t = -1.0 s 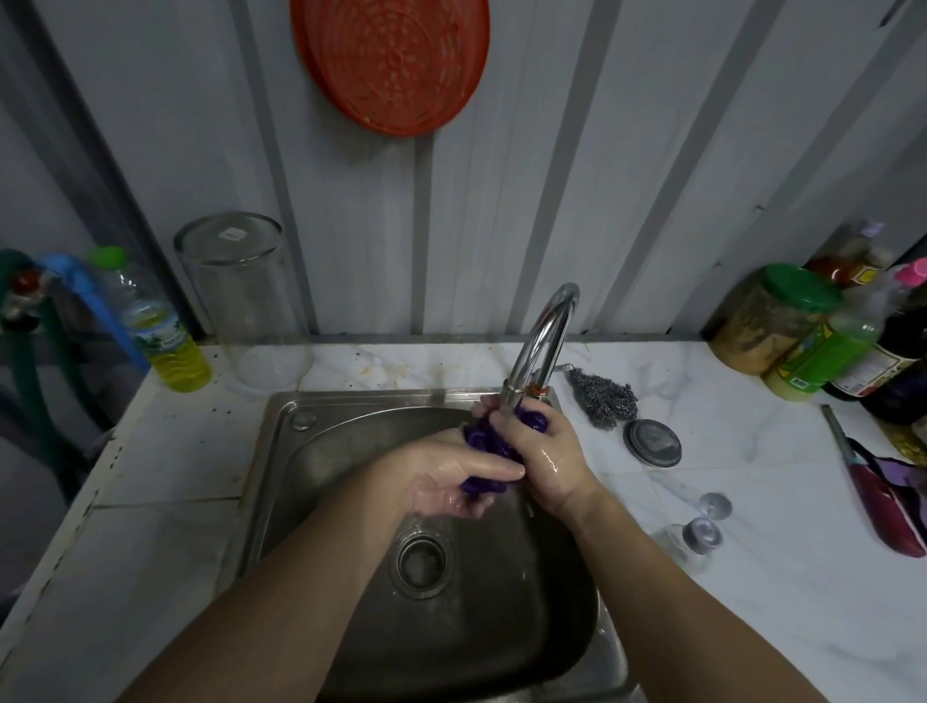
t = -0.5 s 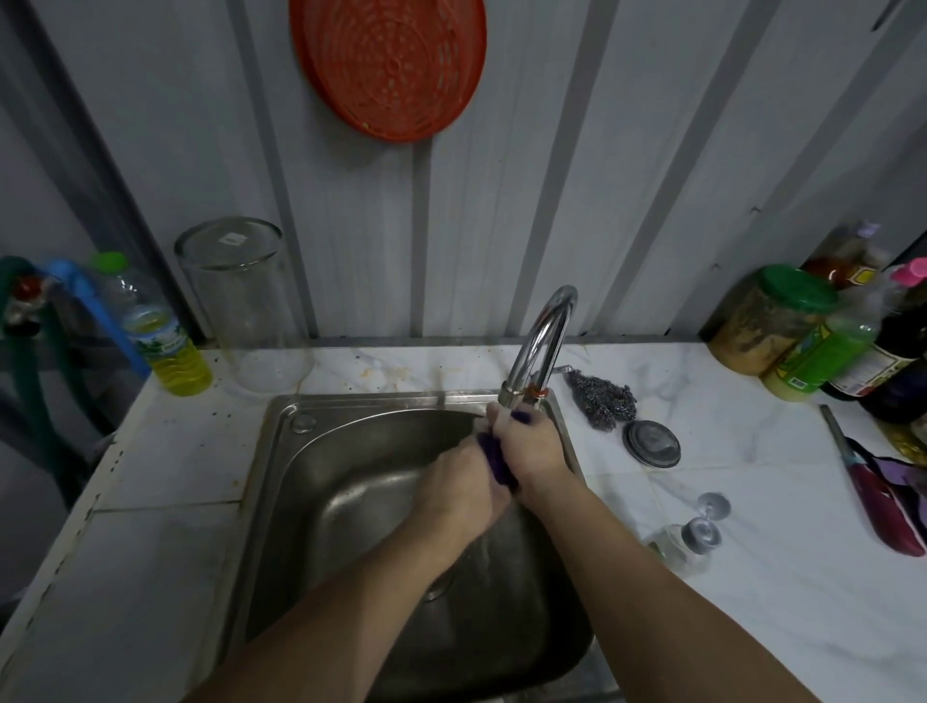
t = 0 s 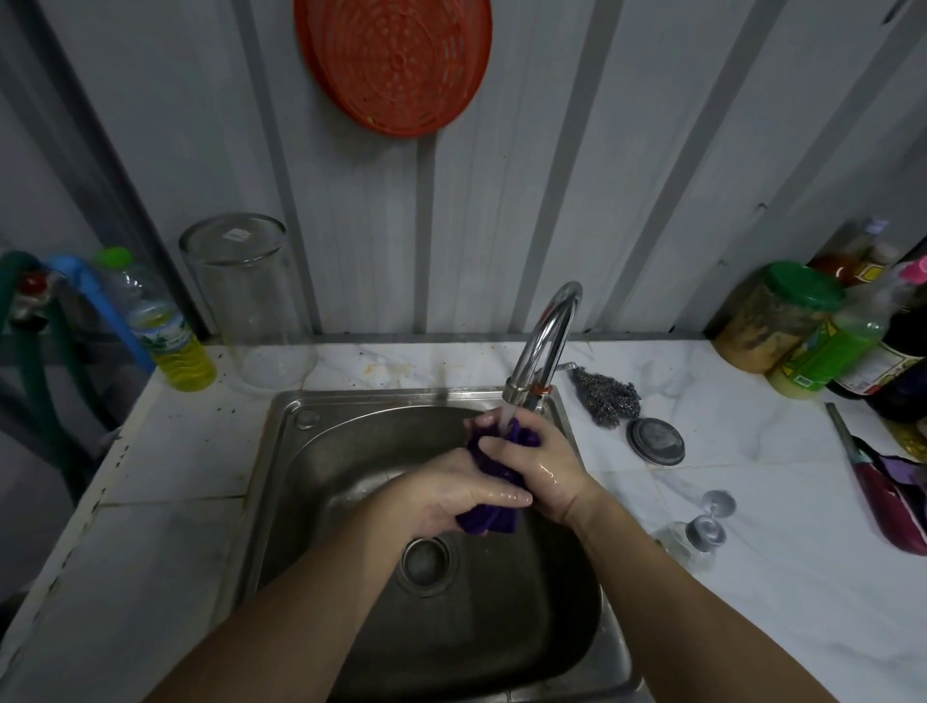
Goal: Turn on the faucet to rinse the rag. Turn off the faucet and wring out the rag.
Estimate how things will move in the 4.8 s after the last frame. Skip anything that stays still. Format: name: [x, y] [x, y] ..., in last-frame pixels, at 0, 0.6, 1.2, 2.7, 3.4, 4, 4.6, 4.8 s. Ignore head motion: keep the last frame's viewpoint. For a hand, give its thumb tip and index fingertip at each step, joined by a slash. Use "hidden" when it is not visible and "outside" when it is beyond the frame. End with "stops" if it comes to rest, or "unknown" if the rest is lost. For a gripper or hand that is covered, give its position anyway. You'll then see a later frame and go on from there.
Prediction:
purple rag: [495, 478] [502, 445] [482, 453] [502, 453] [504, 468] [518, 448] stops
left hand: [530, 508]/[529, 479] [515, 470]/[491, 444] [460, 387]/[484, 416] [496, 420]/[534, 438] [513, 456]/[526, 474] [524, 426]/[534, 441] [520, 427]/[541, 448] [521, 425]/[560, 460]
right hand: [482, 446]/[480, 429] [485, 413]/[492, 403] [473, 457]/[474, 458] [518, 420]/[509, 409] [596, 353]/[596, 355] [581, 351]/[585, 359] [570, 367]/[560, 373] [533, 404]/[500, 435]

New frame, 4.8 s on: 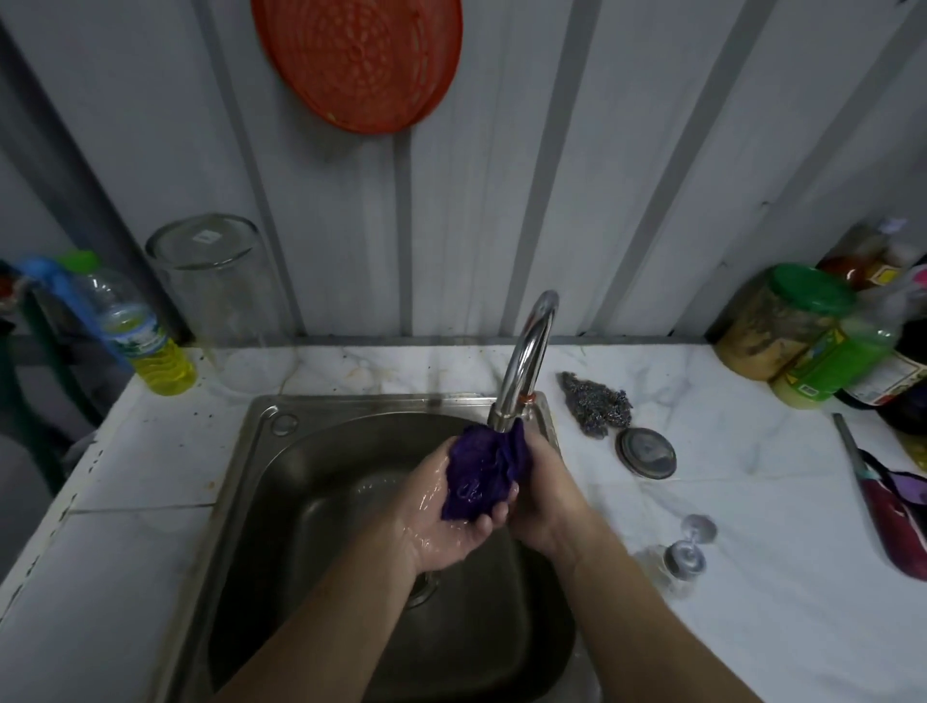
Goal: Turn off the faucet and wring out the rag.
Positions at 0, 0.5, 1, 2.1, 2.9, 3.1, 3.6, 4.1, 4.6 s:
purple rag: [484, 468] [473, 491] [478, 467] [496, 490] [492, 519] [495, 509] [462, 515] [468, 518] [488, 619]
left hand: [488, 441]/[530, 478] [509, 485]/[507, 522] [492, 505]/[480, 498] [509, 551]/[497, 546] [492, 537]/[481, 516] [498, 543]/[469, 509] [423, 461]/[445, 486] [448, 487]/[462, 479] [476, 584]/[478, 543]
right hand: [505, 417]/[472, 448] [454, 445]/[464, 443] [469, 443]/[472, 447] [471, 430]/[474, 464] [506, 445]/[488, 476] [506, 447]/[488, 475] [512, 530]/[498, 506] [481, 520]/[474, 506] [504, 616]/[512, 563]

